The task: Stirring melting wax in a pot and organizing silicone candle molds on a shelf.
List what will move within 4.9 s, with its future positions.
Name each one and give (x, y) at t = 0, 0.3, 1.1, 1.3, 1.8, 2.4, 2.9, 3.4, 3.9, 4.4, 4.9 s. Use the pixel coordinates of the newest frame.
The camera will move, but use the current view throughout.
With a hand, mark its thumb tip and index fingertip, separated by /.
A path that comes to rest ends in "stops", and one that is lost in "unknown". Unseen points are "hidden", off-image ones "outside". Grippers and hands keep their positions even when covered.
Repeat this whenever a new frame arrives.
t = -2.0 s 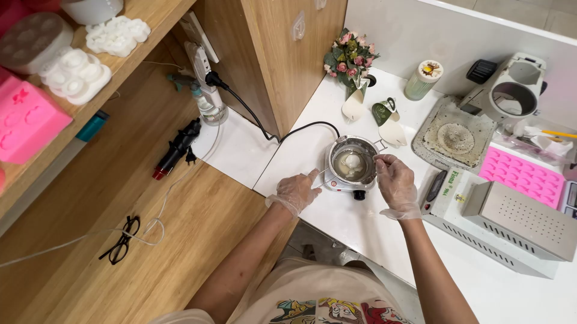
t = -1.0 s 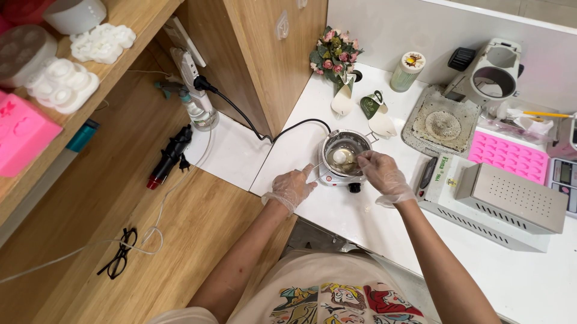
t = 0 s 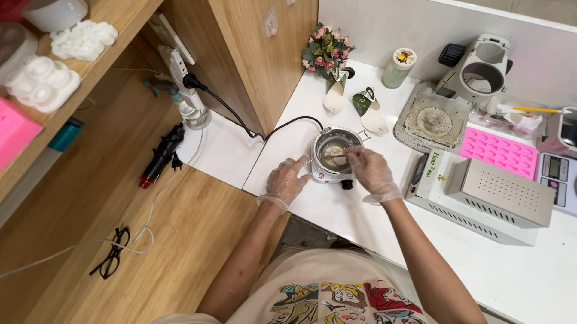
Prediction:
thin metal stirring spoon: (343, 156) (344, 150) (365, 161) (356, 168) (353, 166) (352, 157) (350, 155) (348, 154) (344, 152) (341, 151) (337, 154)
left hand: (309, 176)/(304, 157) (306, 177)/(304, 160) (303, 186)/(301, 169) (305, 187)/(303, 169) (307, 188)/(306, 171) stops
right hand: (350, 155)/(347, 154) (348, 148)/(346, 148) (373, 167)/(370, 162) (361, 170)/(359, 162) (357, 168)/(356, 158) (356, 161)/(355, 150) (358, 162)/(353, 157) (353, 159)/(349, 154) (351, 159)/(346, 152) (350, 158)/(344, 150) (348, 163)/(340, 154)

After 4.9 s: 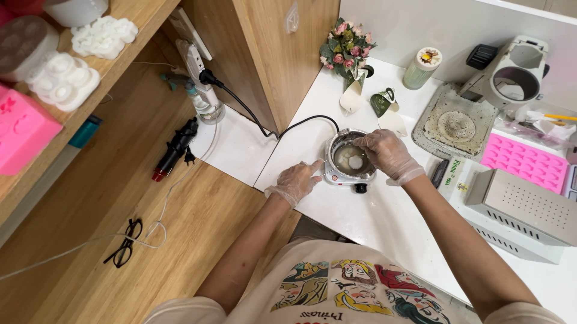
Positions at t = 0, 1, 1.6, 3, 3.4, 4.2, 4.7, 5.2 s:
thin metal stirring spoon: (353, 143) (350, 145) (353, 145) (358, 151) (357, 152) (358, 157) (359, 153) (364, 149)
right hand: (364, 152)/(356, 143) (357, 149)/(353, 144) (361, 148)/(356, 144) (368, 149)/(360, 150) (367, 149)/(360, 151) (363, 154)/(358, 152) (366, 154)/(361, 152) (371, 150)/(366, 148)

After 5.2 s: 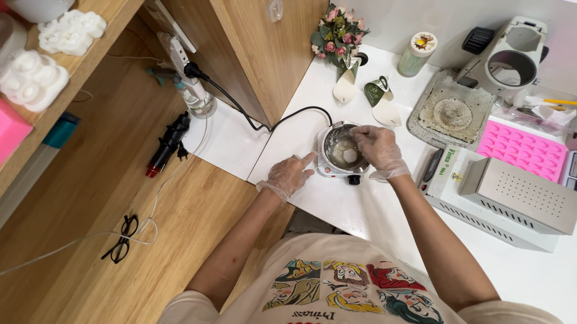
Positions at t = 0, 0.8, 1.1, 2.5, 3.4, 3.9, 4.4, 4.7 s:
left hand: (312, 174)/(314, 154) (311, 169)/(314, 150) (308, 158)/(316, 142) (300, 109)/(285, 107) (304, 95)/(304, 98) stops
right hand: (356, 136)/(352, 133) (366, 130)/(362, 130) (362, 132)/(353, 135) (365, 125)/(360, 124) (368, 133)/(364, 129) stops

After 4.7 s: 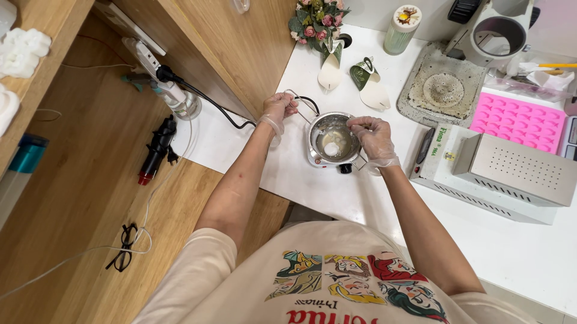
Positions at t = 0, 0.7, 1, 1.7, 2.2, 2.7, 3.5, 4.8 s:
thin metal stirring spoon: (346, 126) (346, 125) (347, 126) (337, 131) (339, 128) (339, 128) (333, 129) (332, 135)
right hand: (355, 127)/(349, 125) (353, 126)/(348, 123) (355, 125)/(350, 122) (344, 128)/(341, 128) (344, 124)/(342, 124) (348, 125)/(343, 125) (340, 126)/(337, 126) (342, 129)/(338, 130)

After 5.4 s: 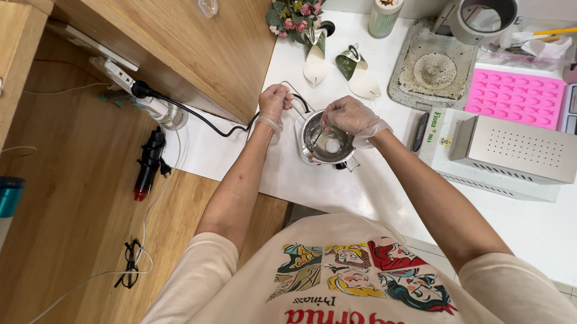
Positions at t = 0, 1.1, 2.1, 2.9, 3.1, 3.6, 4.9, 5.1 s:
steel melting pot with wire handle: (327, 138) (336, 132) (339, 134) stops
thin metal stirring spoon: (321, 131) (358, 104) (361, 114) (362, 135) (362, 140) (366, 134) (360, 126) (357, 122)
left hand: (284, 85)/(287, 91) (296, 126)/(298, 94) (317, 167)/(320, 178) (341, 171)/(338, 178) stops
right hand: (329, 121)/(326, 125) (374, 101)/(370, 101) (369, 101)/(364, 101) (370, 124)/(371, 126) (369, 134)/(371, 130) (376, 126)/(376, 124) (368, 113)/(370, 112) (362, 119)/(380, 77)

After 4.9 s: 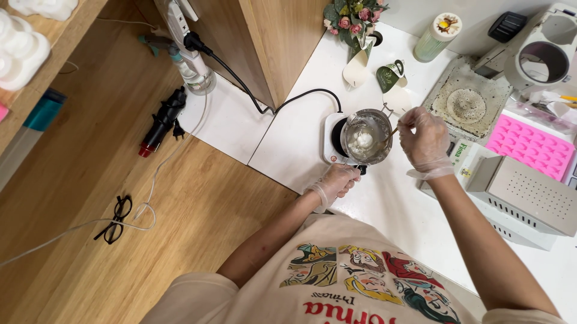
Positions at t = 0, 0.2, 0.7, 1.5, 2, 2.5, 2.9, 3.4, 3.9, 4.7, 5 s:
thin metal stirring spoon: (392, 133) (391, 129) (390, 146) (389, 147) (389, 138) (385, 129) (385, 146) (386, 134) (383, 125) (373, 126) (383, 125)
left hand: (358, 174)/(356, 180) (359, 175)/(357, 180) (356, 174)/(353, 179) (357, 175)/(354, 182) (357, 174)/(354, 180) (355, 175)/(353, 180) (354, 174)/(348, 178) (355, 174)/(349, 181) (355, 176)/(347, 182) stops
right hand: (403, 123)/(406, 122) (397, 126)/(428, 91) (403, 139)/(397, 135) (402, 137)/(401, 141) (399, 135)/(400, 133) (391, 129)/(394, 126) (391, 141)/(393, 139) (391, 137)/(395, 132) (389, 127)/(390, 124) (379, 128)/(378, 125) (389, 129)/(388, 124)

